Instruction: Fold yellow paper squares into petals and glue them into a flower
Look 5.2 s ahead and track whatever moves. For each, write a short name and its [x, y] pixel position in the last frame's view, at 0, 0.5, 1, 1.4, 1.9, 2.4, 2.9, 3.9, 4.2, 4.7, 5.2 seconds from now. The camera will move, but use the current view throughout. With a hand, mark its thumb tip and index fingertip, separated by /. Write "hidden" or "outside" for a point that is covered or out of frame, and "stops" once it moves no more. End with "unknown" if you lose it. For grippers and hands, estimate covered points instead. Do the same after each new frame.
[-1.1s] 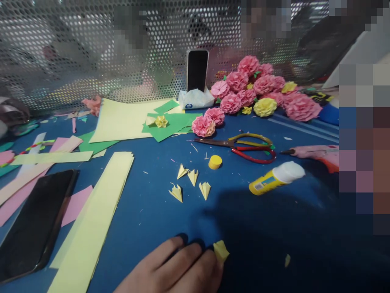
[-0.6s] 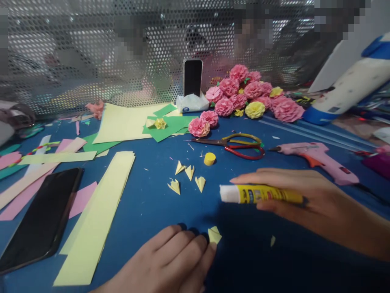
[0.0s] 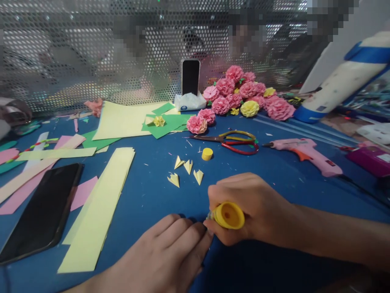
yellow glue stick: [225, 216] [224, 214] [224, 211] [227, 214] [224, 216] [256, 202] [252, 167] [255, 165] [259, 161] stops
folded yellow paper petal piece: [211, 225] [209, 227] [210, 227] [209, 226] [211, 225] [212, 225] [214, 223] [219, 232] stops
folded yellow paper petal: [199, 177] [199, 177] [199, 177] [199, 177] [199, 177] [199, 177] [199, 177] [199, 177] [199, 177] [193, 181] [191, 186]
left hand: [207, 256]/[213, 232] [203, 255]/[213, 237] [199, 255]/[211, 239] [200, 256]/[212, 238] [199, 257]/[214, 238] [200, 257]/[215, 236] [208, 248]/[218, 229] [179, 191]/[178, 200] [189, 193]/[175, 197] [198, 186]/[192, 195] [209, 191]/[206, 207]
right hand: [203, 223]/[227, 215] [204, 219]/[229, 216] [204, 218]/[225, 218] [206, 222]/[230, 222] [204, 225]/[229, 222] [228, 208]/[246, 213] [257, 168]/[246, 162] [248, 172]/[243, 149] [247, 183]/[229, 175] [197, 181]/[200, 185] [198, 187]/[195, 184]

